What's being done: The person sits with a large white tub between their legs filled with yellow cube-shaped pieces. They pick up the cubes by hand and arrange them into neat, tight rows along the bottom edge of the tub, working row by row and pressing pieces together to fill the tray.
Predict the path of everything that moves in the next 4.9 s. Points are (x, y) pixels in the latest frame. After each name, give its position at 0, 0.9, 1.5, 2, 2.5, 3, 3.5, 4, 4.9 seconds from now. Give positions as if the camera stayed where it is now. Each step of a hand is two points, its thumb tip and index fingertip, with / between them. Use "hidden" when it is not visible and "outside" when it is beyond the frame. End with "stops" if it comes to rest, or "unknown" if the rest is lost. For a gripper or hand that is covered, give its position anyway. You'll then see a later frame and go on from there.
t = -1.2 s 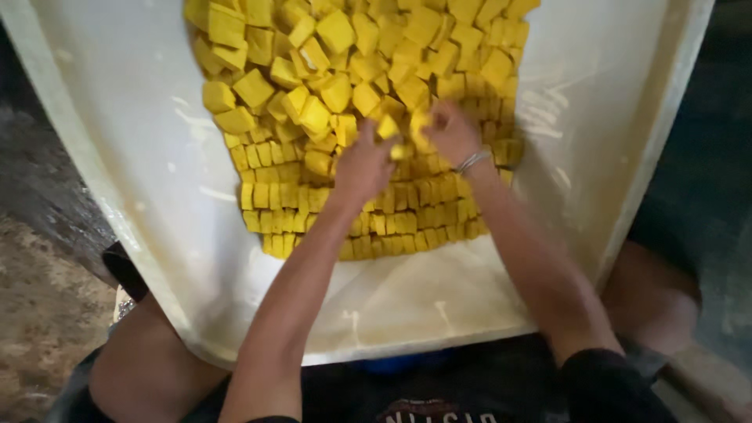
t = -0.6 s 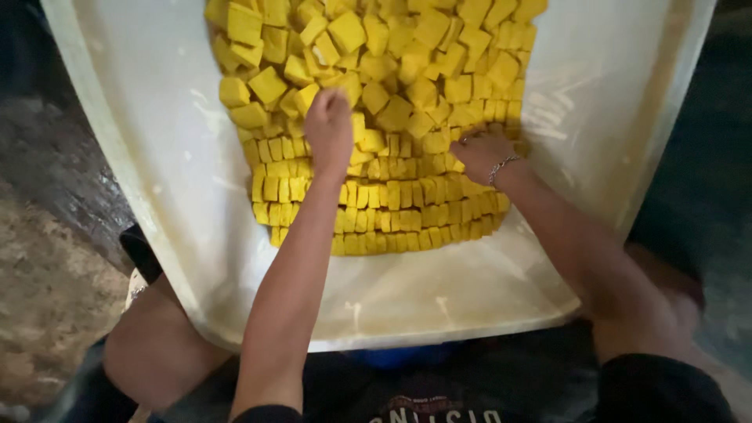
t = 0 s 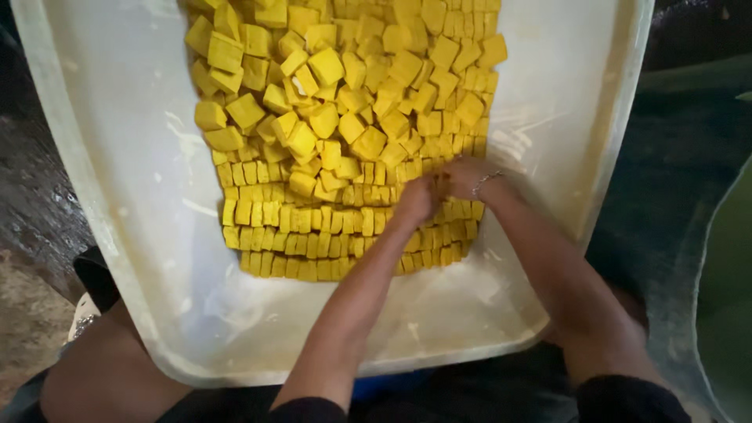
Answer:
left hand: (442, 181)/(439, 184) (457, 186)/(458, 184) (431, 183)/(428, 182) (142, 136)/(111, 102) (155, 107)/(86, 68) (157, 99)/(90, 69) (126, 128)/(75, 108) (120, 127)/(63, 101) (122, 125)/(36, 91)
right hand: (451, 190)/(450, 179) (471, 173)/(472, 174) (465, 116)/(468, 92) (443, 137)/(452, 115) (429, 181)/(442, 159) (454, 165)/(459, 145) (461, 193)/(453, 182) (470, 127)/(470, 113) (404, 131)/(413, 100)

